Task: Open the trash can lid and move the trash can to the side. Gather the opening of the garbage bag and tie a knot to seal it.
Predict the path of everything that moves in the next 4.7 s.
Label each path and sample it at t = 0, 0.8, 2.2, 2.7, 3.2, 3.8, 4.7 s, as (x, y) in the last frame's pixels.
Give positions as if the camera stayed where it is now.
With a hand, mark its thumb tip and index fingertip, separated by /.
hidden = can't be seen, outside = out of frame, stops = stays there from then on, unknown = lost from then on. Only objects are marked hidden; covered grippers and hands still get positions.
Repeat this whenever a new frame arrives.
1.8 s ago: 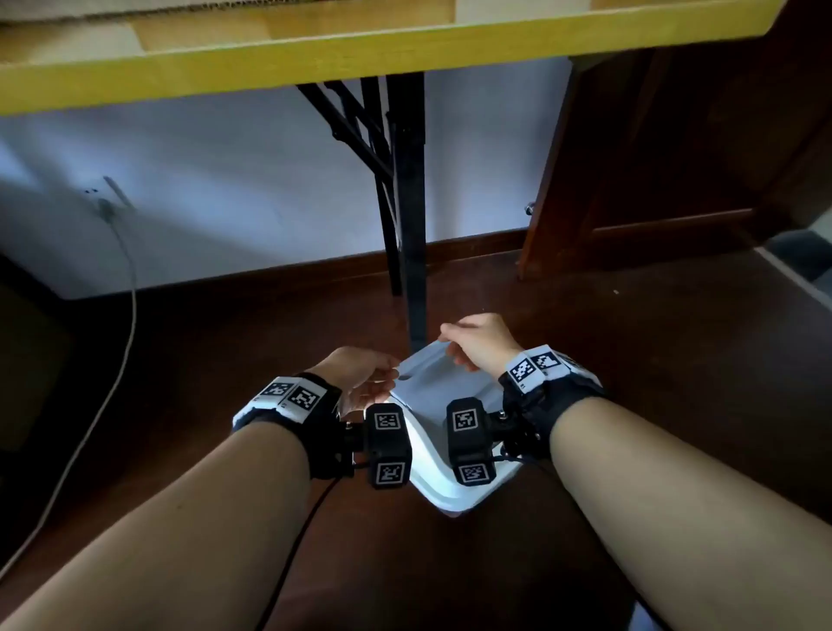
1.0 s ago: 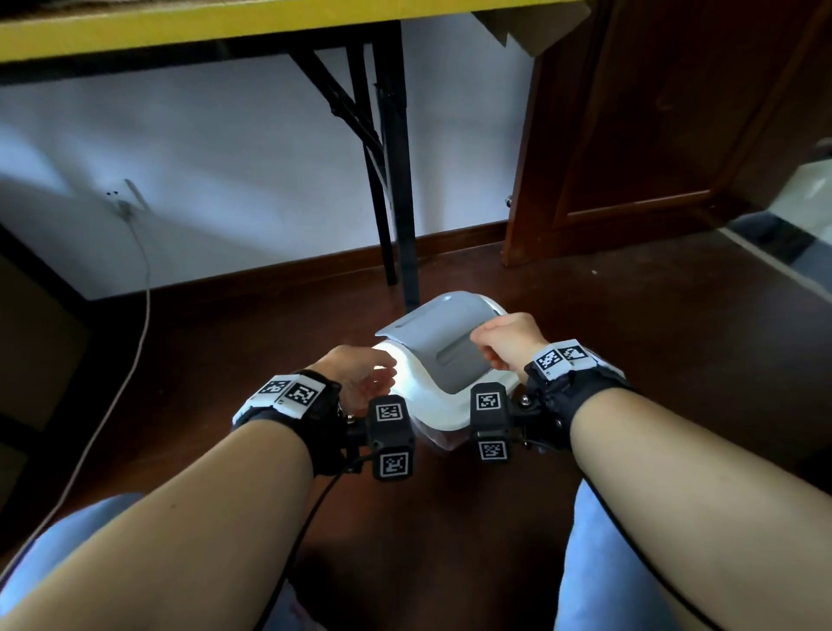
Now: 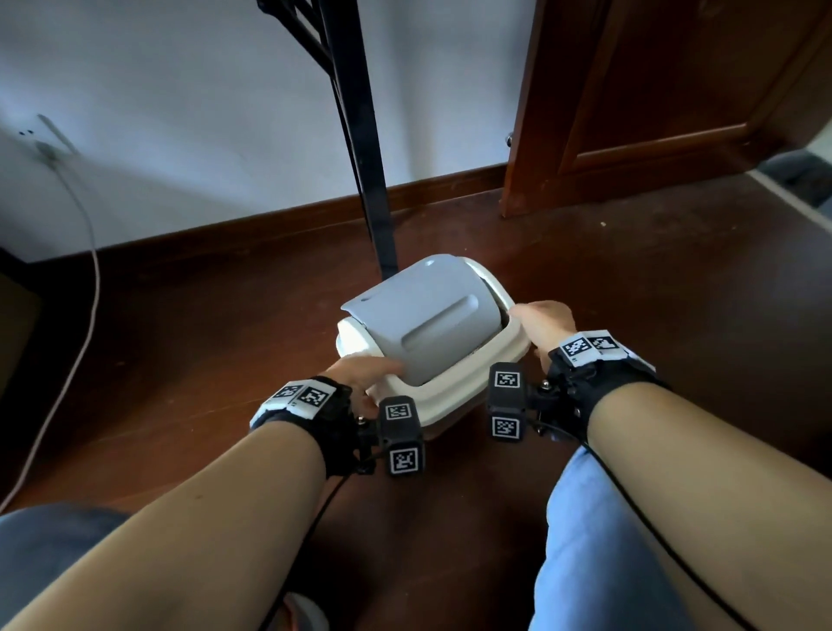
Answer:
white and grey swing lid: (432, 338) (413, 323) (224, 376) (243, 384) (245, 404) stops
black trash can: (449, 420) (449, 420) (449, 420) (449, 420) (449, 420) (449, 420) (414, 362)
pink drawstring garbage bag: (449, 419) (449, 419) (449, 419) (449, 419) (449, 419) (449, 419) (419, 343)
left hand: (409, 378)/(394, 370) (366, 375)/(367, 366) (139, 366)/(141, 384) (190, 400)/(189, 404) (210, 397)/(214, 403) (322, 360)/(324, 368) (369, 354)/(374, 359)
right hand: (516, 318)/(515, 331) (514, 278)/(504, 306) (291, 389)/(307, 394) (298, 400)/(300, 395) (290, 401)/(307, 408) (351, 338)/(349, 349) (488, 341)/(496, 349)

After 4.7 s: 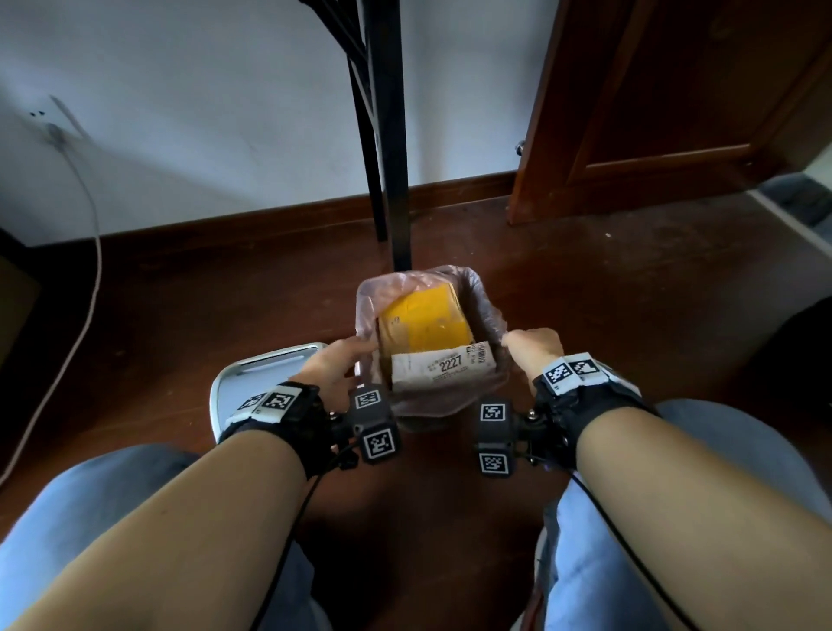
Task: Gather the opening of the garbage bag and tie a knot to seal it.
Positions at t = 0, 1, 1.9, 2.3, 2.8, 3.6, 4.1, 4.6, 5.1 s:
black trash can: (432, 358) (430, 388) stops
pink drawstring garbage bag: (432, 341) (427, 344) (420, 338) (417, 331) (420, 326) (430, 330) (435, 329) (447, 324) (455, 318)
left hand: (386, 349)/(388, 354) (383, 415)/(386, 416) (370, 383)/(374, 393) (385, 366)/(370, 349) (438, 357)/(431, 361) (410, 320)/(403, 336) (424, 303)/(420, 310) (448, 292)/(464, 270) (461, 309)/(474, 296)
right hand: (503, 341)/(510, 350) (450, 396)/(448, 401) (439, 381)/(435, 391) (453, 349)/(453, 359) (439, 343)/(442, 353) (491, 330)/(486, 333) (496, 321)/(493, 327) (490, 308)/(484, 296) (501, 316)/(494, 308)

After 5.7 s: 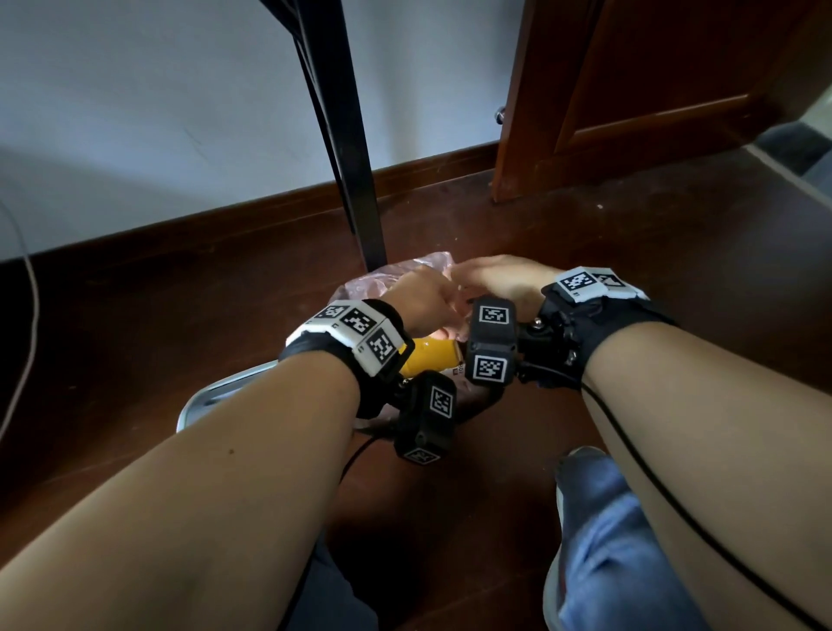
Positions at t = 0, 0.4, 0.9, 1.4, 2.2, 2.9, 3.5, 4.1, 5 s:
pink drawstring garbage bag: (422, 336) (422, 334) (424, 335) (424, 336) (390, 358) (392, 345) (396, 358) (417, 341) (406, 337)
left hand: (461, 318)/(463, 319) (416, 283)/(419, 267) (407, 296)/(443, 261) (423, 325)/(411, 293) (363, 348)/(356, 306) (330, 320)/(329, 322) (352, 364)/(342, 353) (370, 288)/(399, 265) (350, 234)/(365, 265)
right hand: (445, 280)/(442, 291) (467, 272)/(465, 267) (466, 291)/(454, 289) (504, 276)/(478, 277) (372, 315)/(368, 320) (419, 279)/(416, 242) (395, 276)/(394, 279) (494, 334)/(500, 328) (463, 244)/(454, 237)

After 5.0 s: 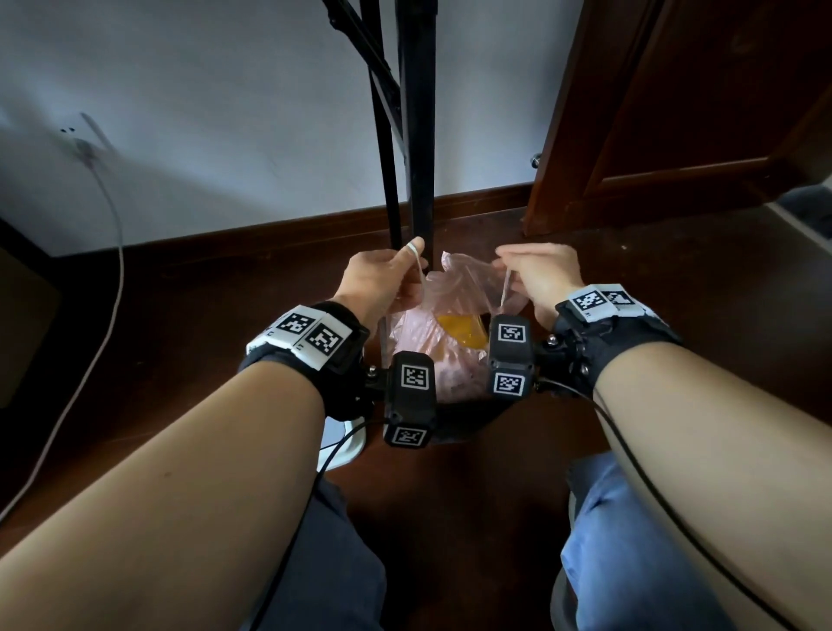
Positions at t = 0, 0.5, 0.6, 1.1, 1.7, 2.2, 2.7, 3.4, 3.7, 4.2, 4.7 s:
pink drawstring garbage bag: (452, 328) (447, 326) (447, 326) (445, 326) (440, 337) (432, 342) (436, 342) (432, 348) (437, 346) (443, 349) (447, 339)
left hand: (419, 239)/(427, 265) (409, 236)/(415, 268) (403, 236)/(412, 269) (397, 253)/(407, 273) (388, 250)/(388, 263) (372, 268)/(359, 276) (398, 285)/(394, 297) (380, 219)/(375, 232) (360, 220)/(366, 223) (368, 212)/(372, 209) (435, 296)/(448, 262)
right hand: (505, 258)/(497, 252) (518, 249)/(511, 216) (522, 271)/(530, 252) (511, 194)/(489, 203) (438, 287)/(411, 221) (453, 292)/(449, 292) (482, 299)/(475, 296) (426, 295)/(418, 300) (458, 309)/(458, 314) (417, 312)/(402, 302) (449, 260)/(448, 289)

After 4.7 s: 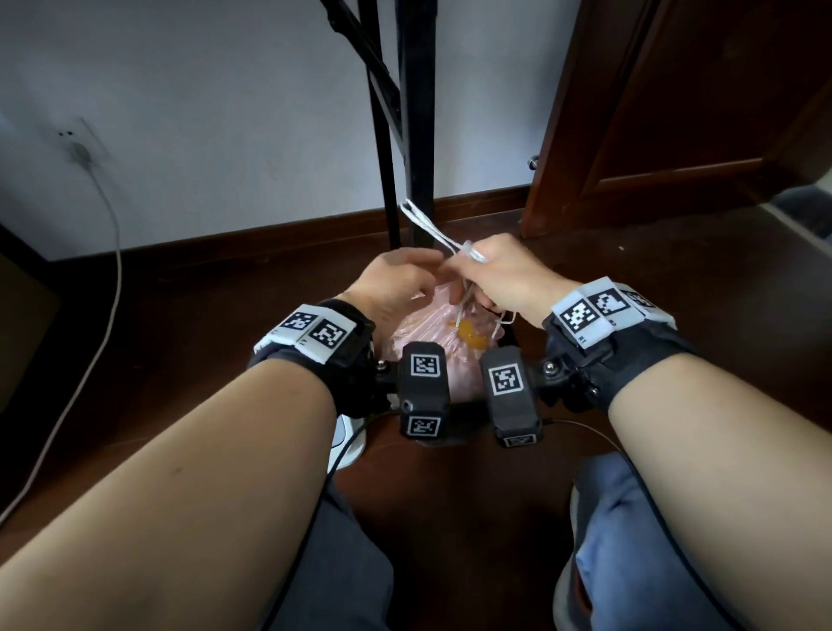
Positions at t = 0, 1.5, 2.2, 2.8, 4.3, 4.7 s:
left hand: (435, 296)/(448, 262) (482, 303)/(477, 296) (465, 259)/(477, 284) (463, 278)/(466, 289) (467, 294)/(471, 322) (469, 315)/(474, 305)
right hand: (450, 260)/(449, 289) (456, 225)/(450, 230) (474, 315)/(473, 316) (465, 301)/(462, 317) (481, 282)/(499, 297) (485, 305)/(484, 302)

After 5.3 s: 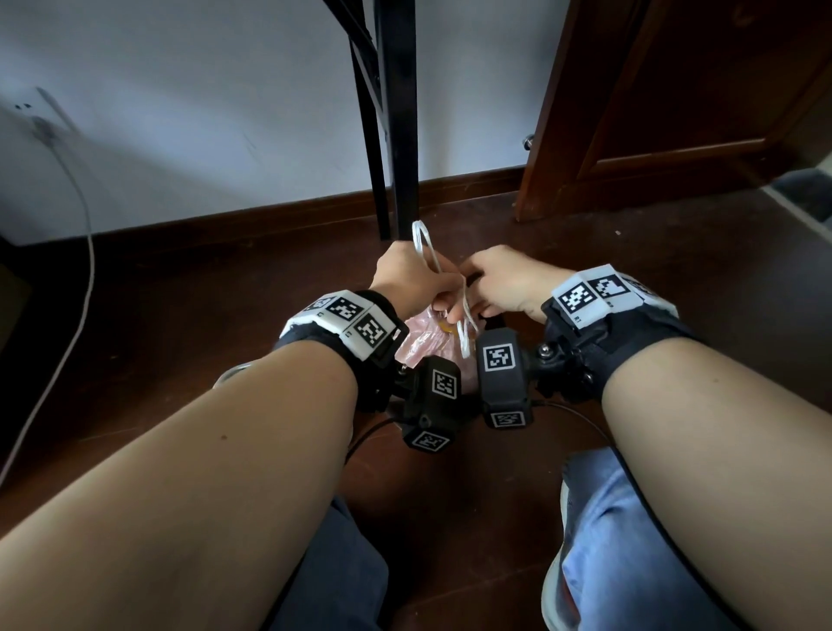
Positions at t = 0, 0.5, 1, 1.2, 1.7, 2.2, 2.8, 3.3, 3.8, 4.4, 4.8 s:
left hand: (458, 282)/(457, 278) (451, 271)/(458, 271) (439, 282)/(430, 286) (414, 301)/(400, 296) (387, 346)/(371, 346) (381, 342)/(361, 334) (429, 236)/(432, 263) (426, 254)/(417, 278) (465, 244)/(446, 253) (449, 307)/(433, 311) (472, 291)/(481, 279)
right hand: (466, 301)/(444, 292) (460, 261)/(484, 278) (491, 271)/(503, 285) (499, 284)/(518, 297) (526, 310)/(534, 319) (516, 265)/(513, 283) (479, 239)/(485, 256) (454, 281)/(460, 277) (446, 274)/(454, 306) (477, 268)/(485, 288) (475, 252)/(476, 279)

